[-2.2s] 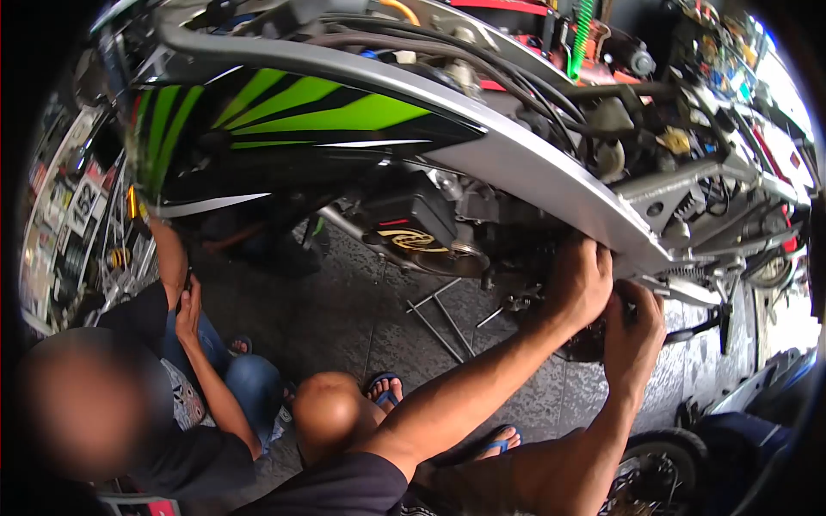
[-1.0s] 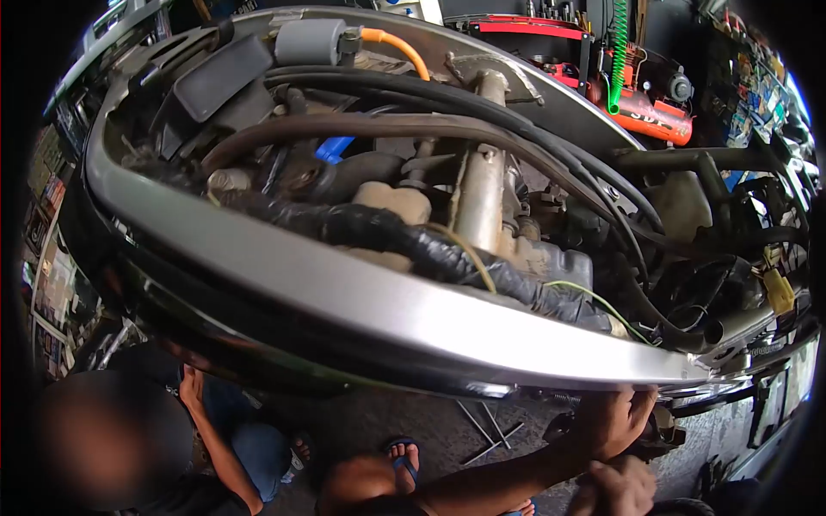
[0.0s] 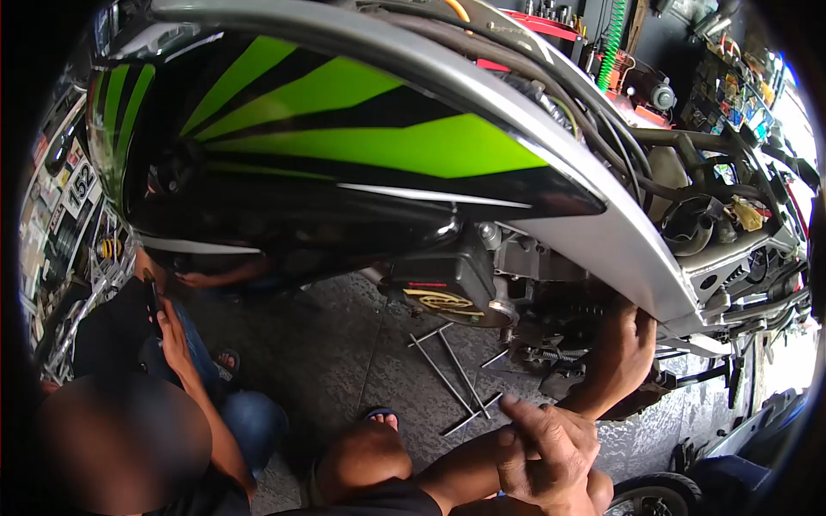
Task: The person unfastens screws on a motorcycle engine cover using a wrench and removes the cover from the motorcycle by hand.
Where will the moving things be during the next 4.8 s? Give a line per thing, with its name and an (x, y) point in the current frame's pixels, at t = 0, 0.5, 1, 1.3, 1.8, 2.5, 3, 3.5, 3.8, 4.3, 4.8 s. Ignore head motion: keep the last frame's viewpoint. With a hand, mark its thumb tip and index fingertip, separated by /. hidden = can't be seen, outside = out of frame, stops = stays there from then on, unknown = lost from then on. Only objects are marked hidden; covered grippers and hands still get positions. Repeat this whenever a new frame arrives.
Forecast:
black cable with yellowish connector: (745, 214) (745, 214) (745, 214) (745, 214) (745, 214) (745, 214) (736, 145) (730, 140) (733, 152) (737, 160) (737, 160)
left hand: (655, 303)/(650, 300) (653, 303)/(652, 296) (651, 293)/(654, 292) (654, 298)/(659, 299) (651, 280)/(647, 304) (644, 282)/(630, 309) (647, 279)/(637, 306) (650, 285)/(642, 307) (650, 299)/(653, 309) (643, 320)/(647, 320) (639, 320)/(646, 317)
right hand: (509, 431)/(513, 398) (489, 420)/(525, 347) (478, 443)/(478, 416) (471, 446)/(472, 422) (471, 451)/(478, 422) (755, 294)/(757, 276) (746, 186)/(754, 159) (751, 174)/(758, 159) (755, 179)/(760, 169) unknown

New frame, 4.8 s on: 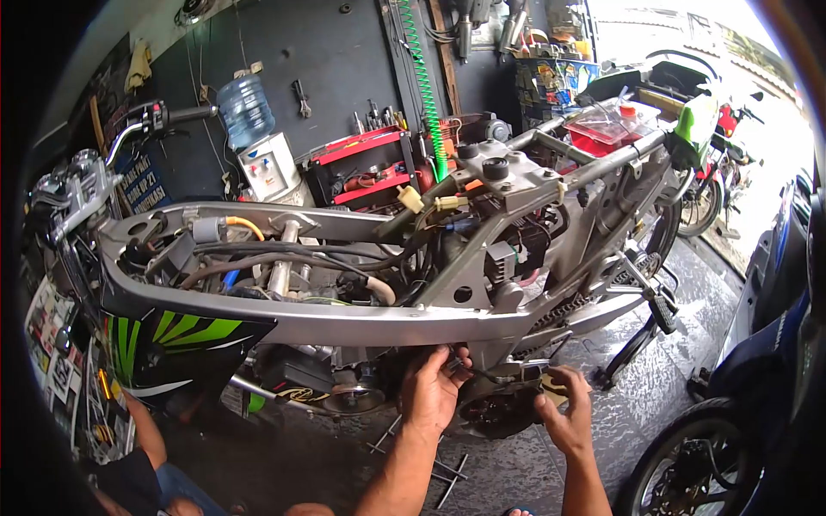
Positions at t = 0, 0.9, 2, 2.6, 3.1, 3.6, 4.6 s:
dark round engine cover with stator coil: (498, 406) (486, 432) (545, 460) (527, 433) (514, 416) (492, 395) (503, 398)
left hand: (443, 349)/(453, 342) (433, 440)/(437, 439) (480, 430)/(548, 408) (469, 440)/(496, 435) (469, 446)/(485, 436) (462, 424)/(459, 415) (465, 425)/(457, 417)
right hand: (537, 399)/(554, 372) (523, 419)/(529, 398) (552, 418)/(561, 378) (549, 411)/(560, 376) (532, 400)/(546, 365) (503, 393)/(515, 353) (533, 423)/(565, 365)

